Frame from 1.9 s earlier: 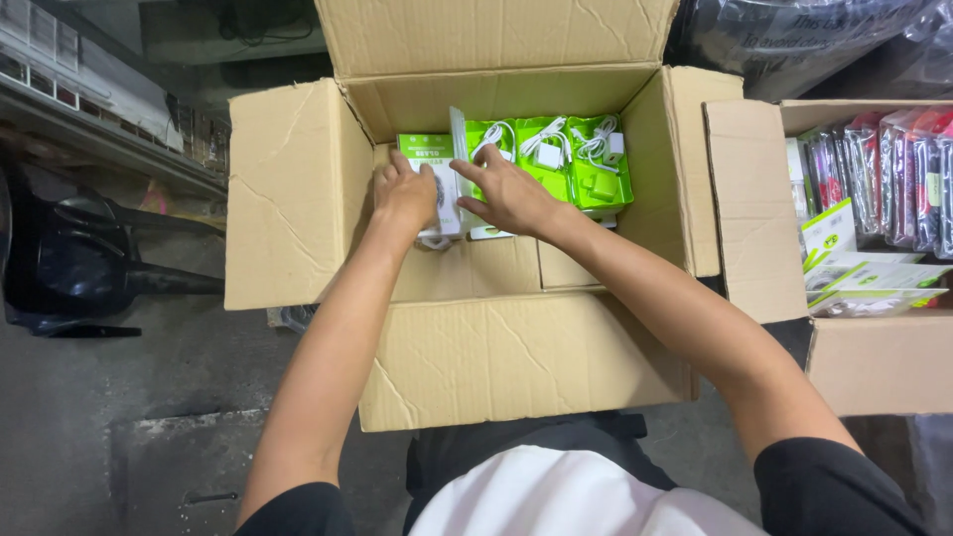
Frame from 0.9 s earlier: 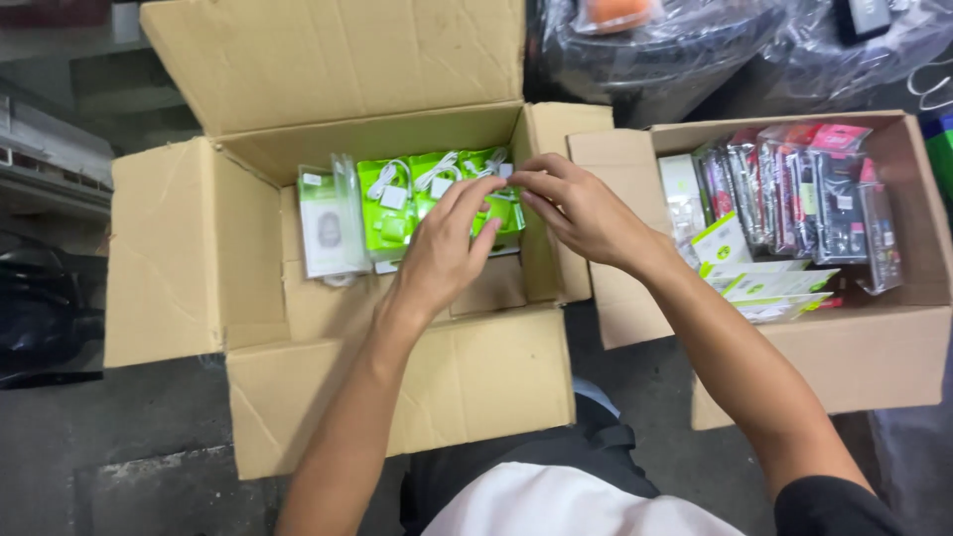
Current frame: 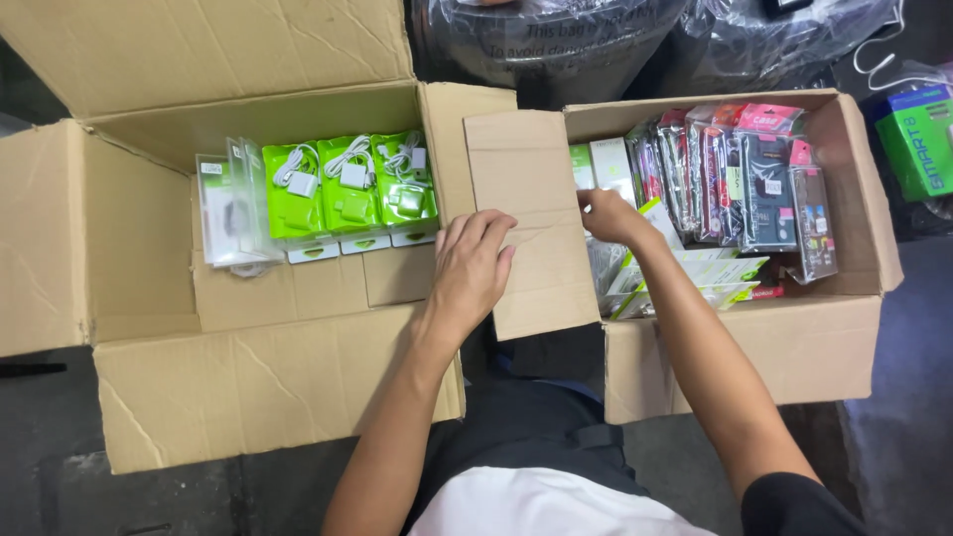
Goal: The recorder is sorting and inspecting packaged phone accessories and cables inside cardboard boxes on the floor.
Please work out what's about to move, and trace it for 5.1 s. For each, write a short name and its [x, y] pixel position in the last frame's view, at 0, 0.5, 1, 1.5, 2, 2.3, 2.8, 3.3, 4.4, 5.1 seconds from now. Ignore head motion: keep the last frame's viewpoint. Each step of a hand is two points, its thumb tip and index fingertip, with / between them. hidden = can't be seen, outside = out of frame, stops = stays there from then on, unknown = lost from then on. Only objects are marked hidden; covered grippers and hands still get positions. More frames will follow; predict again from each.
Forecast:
gorilla-print Strong Glass screen protector pack: [575, 176] [575, 176] [584, 185] [581, 179] [600, 170] [606, 169] [538, 205] [526, 205] [526, 238] [518, 196]
left hand: [511, 251]/[513, 223] [512, 256]/[515, 231] [514, 250]/[517, 228] [517, 250]/[520, 230] [517, 252]/[519, 231] [517, 249]/[518, 230] [512, 257]/[502, 224] [502, 262]/[502, 243] [469, 253]/[474, 221] [466, 260]/[457, 225]
right hand: [573, 212]/[570, 203] [572, 222]/[586, 210] [586, 199]/[602, 190] [584, 209]/[589, 213] [614, 204]/[618, 205] [629, 214]/[626, 208] [575, 250]/[572, 219] [512, 292]/[555, 189] [576, 244]/[578, 237] [575, 234]/[600, 204]

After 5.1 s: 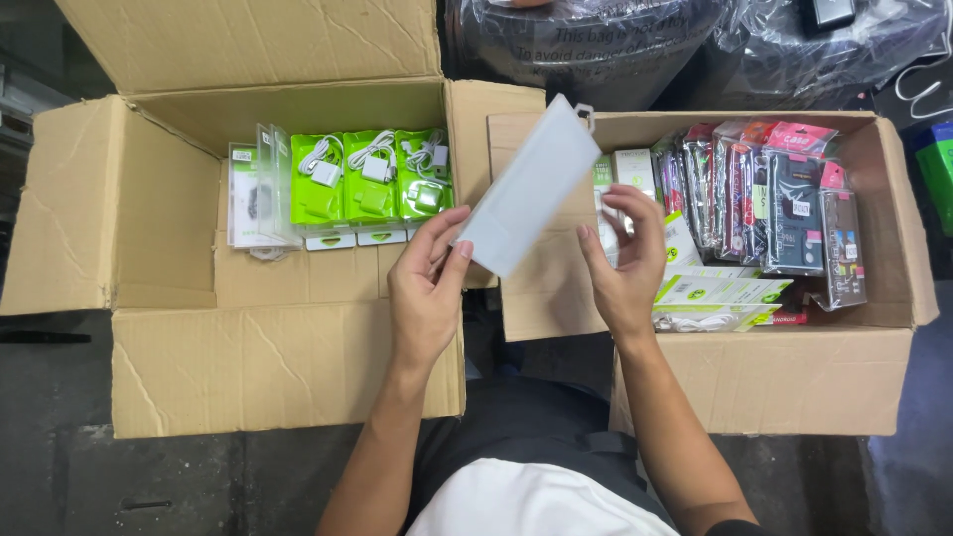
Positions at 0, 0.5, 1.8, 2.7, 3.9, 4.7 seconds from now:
gorilla-print Strong Glass screen protector pack: [526, 186] [538, 188] [512, 208] [510, 200] [442, 174] [366, 174]
left hand: [468, 244]/[462, 209] [492, 263]/[495, 232] [507, 241]/[507, 224] [508, 237]/[506, 218] [349, 210]/[349, 176] [262, 199]/[260, 166]
right hand: [580, 228]/[607, 199] [518, 236]/[534, 191] [516, 269]/[512, 222] [523, 253]/[514, 210] [453, 204]/[453, 188] [384, 196]/[380, 180]

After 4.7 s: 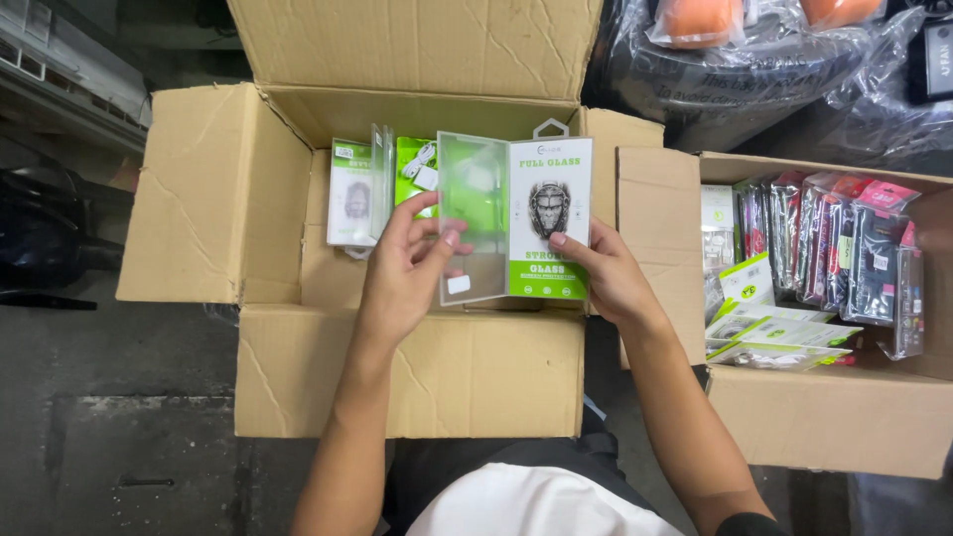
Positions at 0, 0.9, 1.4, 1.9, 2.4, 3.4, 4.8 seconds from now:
gorilla-print Strong Glass screen protector pack: [548, 216] [462, 228] [363, 159] [322, 173] [331, 183] [363, 187] [350, 195]
left hand: [452, 236]/[441, 198] [399, 203]/[406, 154] [294, 184]/[278, 143] [313, 227]/[288, 200] [330, 231]/[277, 186] [354, 220]/[355, 180] [394, 205]/[397, 176]
right hand: [555, 237]/[543, 219] [477, 237]/[460, 214] [463, 154]/[453, 149] [362, 152]/[356, 94] [334, 148]/[348, 108] [379, 149]/[384, 109] [412, 228]/[406, 197]

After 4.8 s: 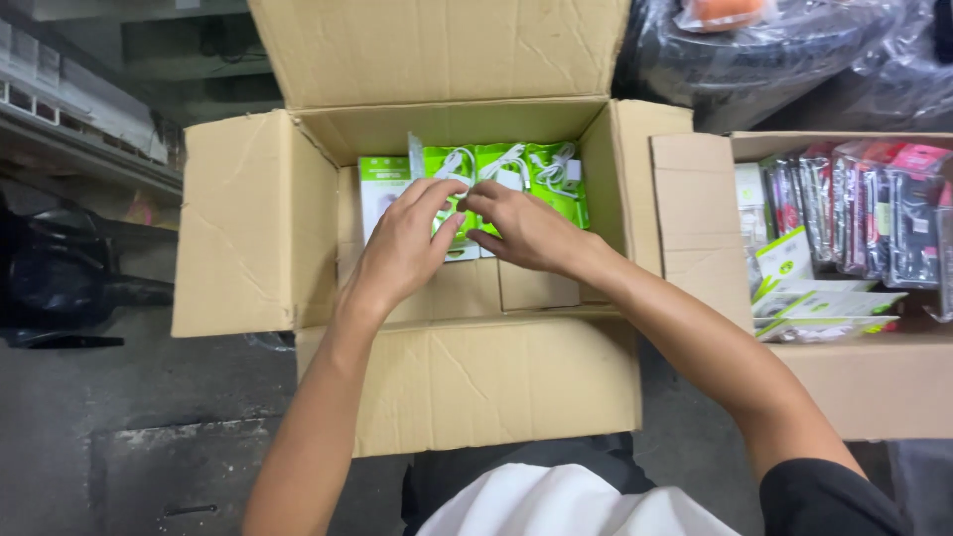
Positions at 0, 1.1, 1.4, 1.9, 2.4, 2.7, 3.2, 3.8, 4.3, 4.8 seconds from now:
9H tempered glass pack with phone drawing: hidden [734, 200] [734, 200] [734, 200] [734, 198] [738, 208] [748, 214] [857, 201] [837, 229] [763, 245]
left hand: [461, 217]/[461, 188] [748, 288]/[757, 249] [717, 288]/[724, 254] [716, 287]/[724, 254] [721, 290]/[729, 256] [722, 289]/[729, 257] [718, 291]/[727, 259] [720, 294]/[730, 263] [745, 266]/[739, 232] [730, 265]/[720, 241]
right hand: [471, 238]/[463, 208] [744, 241]/[742, 228] [716, 244]/[724, 230] [693, 226]/[719, 202] [702, 199]/[732, 193] [726, 201]/[728, 206] [738, 223]/[744, 222] [837, 222]/[843, 214] [839, 234]/[834, 225] [736, 247]/[724, 222]

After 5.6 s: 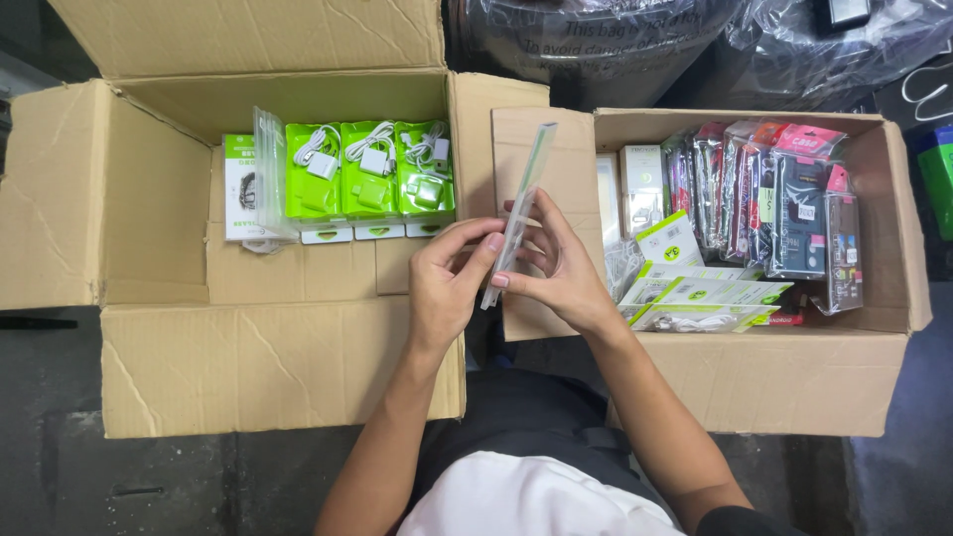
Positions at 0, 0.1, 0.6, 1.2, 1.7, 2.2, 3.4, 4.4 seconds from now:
9H tempered glass pack with phone drawing: [518, 216] [525, 209] [519, 218] [541, 225] [531, 207] [526, 210] [535, 192] [486, 186]
left hand: [496, 238]/[501, 222] [497, 241]/[499, 225] [460, 263]/[495, 221] [500, 274]/[518, 240] [500, 299]/[517, 244] [488, 257]/[479, 217] [540, 274]/[508, 211] [478, 261]/[479, 257]
right hand: [499, 283]/[531, 185] [501, 281]/[545, 181] [540, 252]/[573, 169] [595, 214]/[551, 194] [571, 217]/[546, 195] [571, 225]/[546, 213] [552, 236]/[545, 203] [511, 234]/[505, 203]

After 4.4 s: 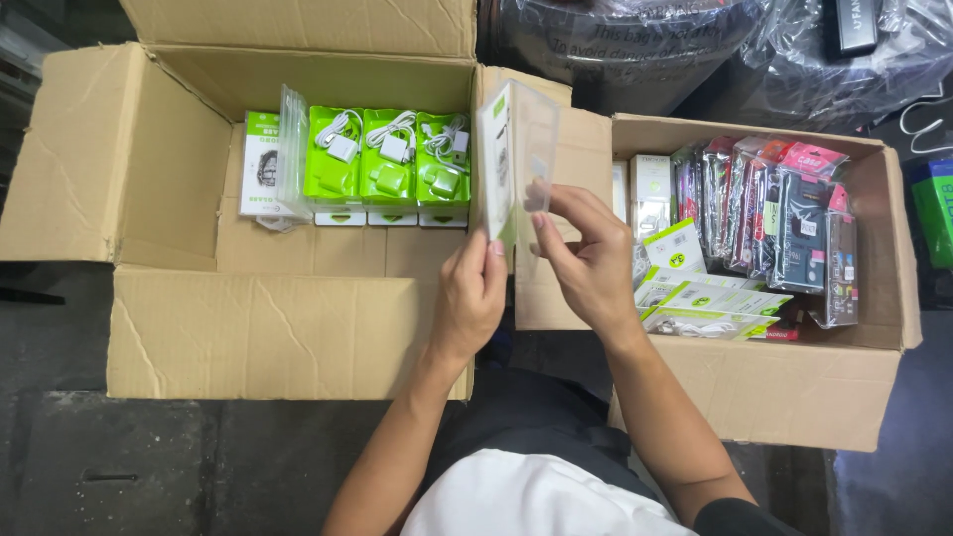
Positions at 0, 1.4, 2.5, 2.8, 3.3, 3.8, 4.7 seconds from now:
9H tempered glass pack with phone drawing: [511, 171] [400, 183] [333, 167] [310, 173] [298, 182] [278, 141] [177, 138]
left hand: [496, 246]/[496, 243] [362, 215]/[359, 189] [273, 176]/[279, 152] [258, 181]/[258, 157] [244, 189]/[250, 165] [214, 208]/[214, 165] [137, 123]/[130, 98]
right hand: [535, 215]/[531, 185] [427, 211]/[418, 178] [365, 197]/[354, 172] [342, 215]/[332, 176] [320, 201]/[315, 187] [301, 177]/[294, 167] [236, 233]/[250, 202]

